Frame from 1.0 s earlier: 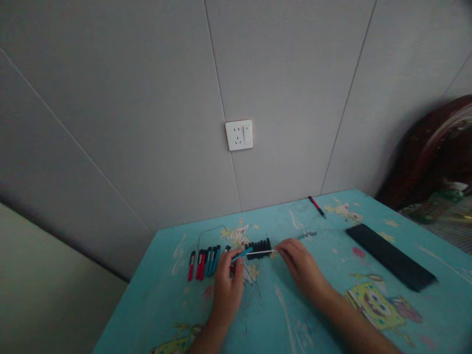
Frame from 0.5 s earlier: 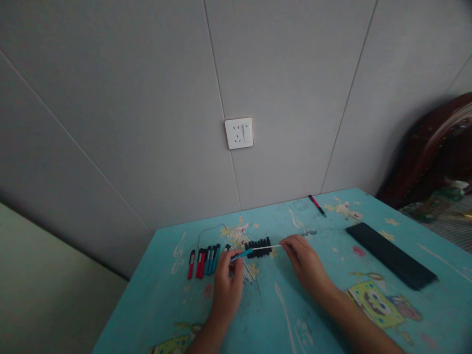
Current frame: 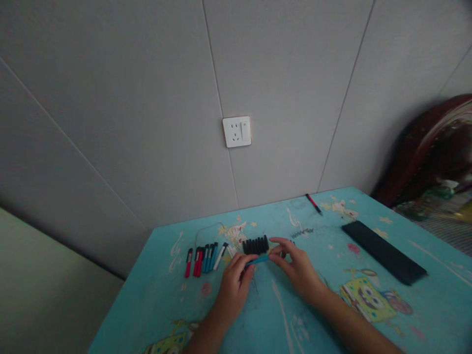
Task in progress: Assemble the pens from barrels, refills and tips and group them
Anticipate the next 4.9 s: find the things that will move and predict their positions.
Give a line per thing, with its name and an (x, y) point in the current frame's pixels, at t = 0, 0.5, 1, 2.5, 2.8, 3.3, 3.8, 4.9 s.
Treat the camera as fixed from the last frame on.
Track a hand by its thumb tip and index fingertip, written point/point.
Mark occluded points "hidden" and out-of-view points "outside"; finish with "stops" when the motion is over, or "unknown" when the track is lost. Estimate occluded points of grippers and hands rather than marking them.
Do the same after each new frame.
blue pen barrel: (257, 260) (254, 255) (251, 256) (250, 256) (251, 256) (252, 258) (254, 258) (247, 252)
left hand: (253, 266)/(259, 257) (250, 262)/(254, 253) (249, 262)/(252, 255) (246, 259)/(249, 256) (246, 260)/(250, 257) (247, 261)/(251, 257) (251, 262)/(253, 258) (244, 257)/(246, 254)
right hand: (273, 256)/(270, 240) (287, 246)/(285, 245) (283, 247)/(284, 248) (277, 251)/(274, 253) (277, 252)/(274, 253) (276, 254)/(273, 255) (276, 254)/(273, 255) (272, 250)/(271, 242)

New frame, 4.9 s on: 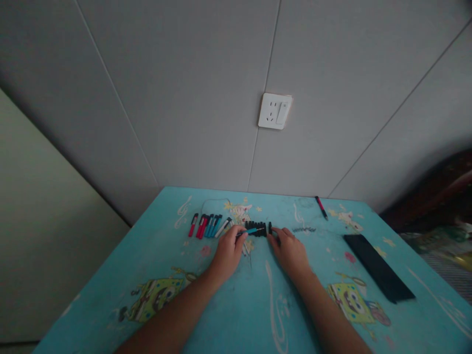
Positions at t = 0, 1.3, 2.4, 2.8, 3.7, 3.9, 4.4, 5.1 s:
blue pen barrel: (250, 231) (251, 232) (255, 236) (257, 239) stops
black pen grip: (270, 228) (275, 230) (269, 236) (270, 240) (272, 238) (269, 240) stops
left hand: (246, 235)/(248, 233) (246, 236)/(248, 232) (249, 240)/(253, 237) (251, 242)/(255, 239) stops
right hand: (272, 236)/(272, 229) (284, 234)/(280, 228) (277, 239)/(273, 233) (278, 238)/(277, 250) (276, 243)/(275, 230) (277, 241)/(273, 242) (276, 242)/(273, 248) (276, 241)/(274, 250)

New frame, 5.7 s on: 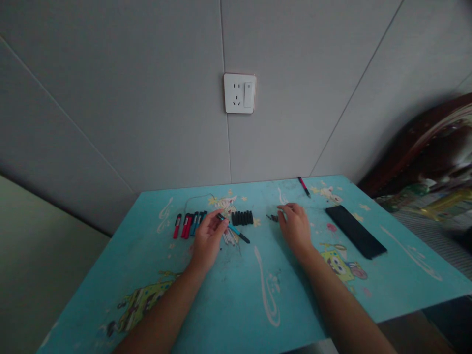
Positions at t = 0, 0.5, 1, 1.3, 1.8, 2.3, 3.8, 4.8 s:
blue pen barrel: (232, 228) (231, 224) (227, 220) (229, 219) (232, 220) (233, 222) (230, 226) (229, 227)
black pen grip: (244, 238) (245, 228) (242, 223) (244, 223) (247, 223) (248, 225) (243, 233) (235, 241)
small dark pen tip: hidden (274, 214) (253, 224) (253, 225) (255, 223) hidden hidden hidden
left hand: (227, 221)/(223, 211) (221, 219)/(219, 214) (216, 218)/(213, 213) (218, 218)/(215, 214) (221, 219)/(220, 214) (222, 219)/(221, 215) (218, 219)/(216, 210) (225, 224)/(221, 207)
right hand: (278, 214)/(275, 210) (276, 212)/(275, 211) (257, 226)/(256, 223) (256, 226)/(255, 223) (258, 224)/(257, 227) (258, 226)/(257, 229) (250, 241)/(252, 252) (240, 252)/(243, 257)

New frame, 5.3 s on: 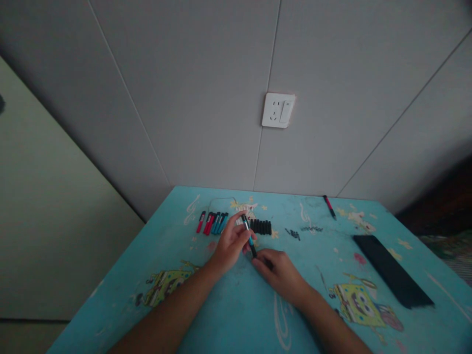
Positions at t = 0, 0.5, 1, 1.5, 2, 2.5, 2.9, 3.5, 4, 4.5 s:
blue pen barrel: (249, 234) (247, 231) (247, 226) (251, 225) (249, 226) (249, 230) (264, 224) (339, 205) (333, 205) (334, 207)
black pen grip: (254, 252) (258, 243) (256, 241) (261, 240) (259, 241) (261, 244) (269, 237) hidden hidden hidden
left hand: (249, 230)/(245, 213) (244, 226)/(249, 219) (252, 231)/(255, 227) (256, 234)/(258, 223) (255, 233)/(256, 227) (257, 238)/(258, 231) (256, 241)/(260, 236) (259, 253)/(264, 254) (261, 255)/(265, 256) (250, 237)/(253, 239)
right hand: (256, 261)/(259, 269) (264, 252)/(260, 263) (262, 251)/(258, 257) (266, 247)/(260, 263) (262, 251)/(258, 256) (264, 249)/(260, 247) (276, 241)/(269, 242) (348, 215)/(348, 221) (340, 216)/(344, 221) (333, 218)/(332, 220)

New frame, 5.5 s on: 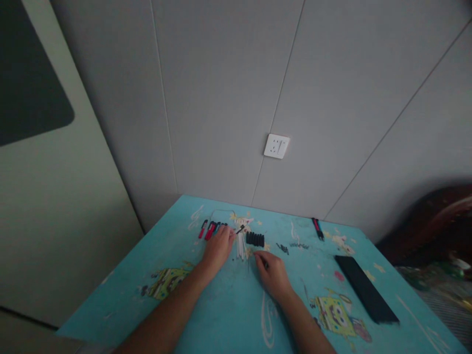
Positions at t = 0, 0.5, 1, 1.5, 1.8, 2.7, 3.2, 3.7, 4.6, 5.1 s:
white pen barrel: (237, 231) (243, 238) (249, 246) (253, 243) (248, 241) (250, 240) (257, 241) (258, 247) (228, 221) (233, 230)
left hand: (234, 235)/(234, 235) (254, 257)/(262, 244) (253, 252)/(255, 236) (254, 251)/(257, 236) (248, 238)/(244, 228) (246, 239)/(241, 231) (251, 246)/(249, 243) (256, 251)/(259, 247) (233, 226)/(230, 223) (239, 232)/(238, 230)
right hand: (259, 256)/(252, 254) (261, 254)/(256, 256) (250, 223)/(252, 220) (259, 227)/(256, 228) (260, 247)/(254, 243) (261, 249)/(257, 246) (268, 243)/(265, 238) (266, 246)/(262, 238) (249, 253)/(249, 256) (256, 252)/(254, 257)

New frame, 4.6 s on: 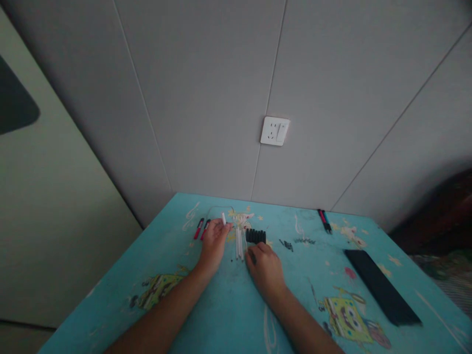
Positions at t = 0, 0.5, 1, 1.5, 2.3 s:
white pen barrel: (224, 220) (231, 230) (234, 230) (234, 226) (237, 226)
thin white pen refill: (245, 243) (245, 243) (246, 244) (255, 236) (260, 230)
left hand: (230, 226)/(227, 222) (237, 231)/(236, 229) (237, 232)/(238, 230) (235, 230)/(237, 226) (235, 230)/(239, 224)
right hand: (250, 253)/(250, 256) (258, 251)/(256, 257) (257, 253)/(258, 257) (266, 246)/(264, 251) (277, 239)/(271, 236)

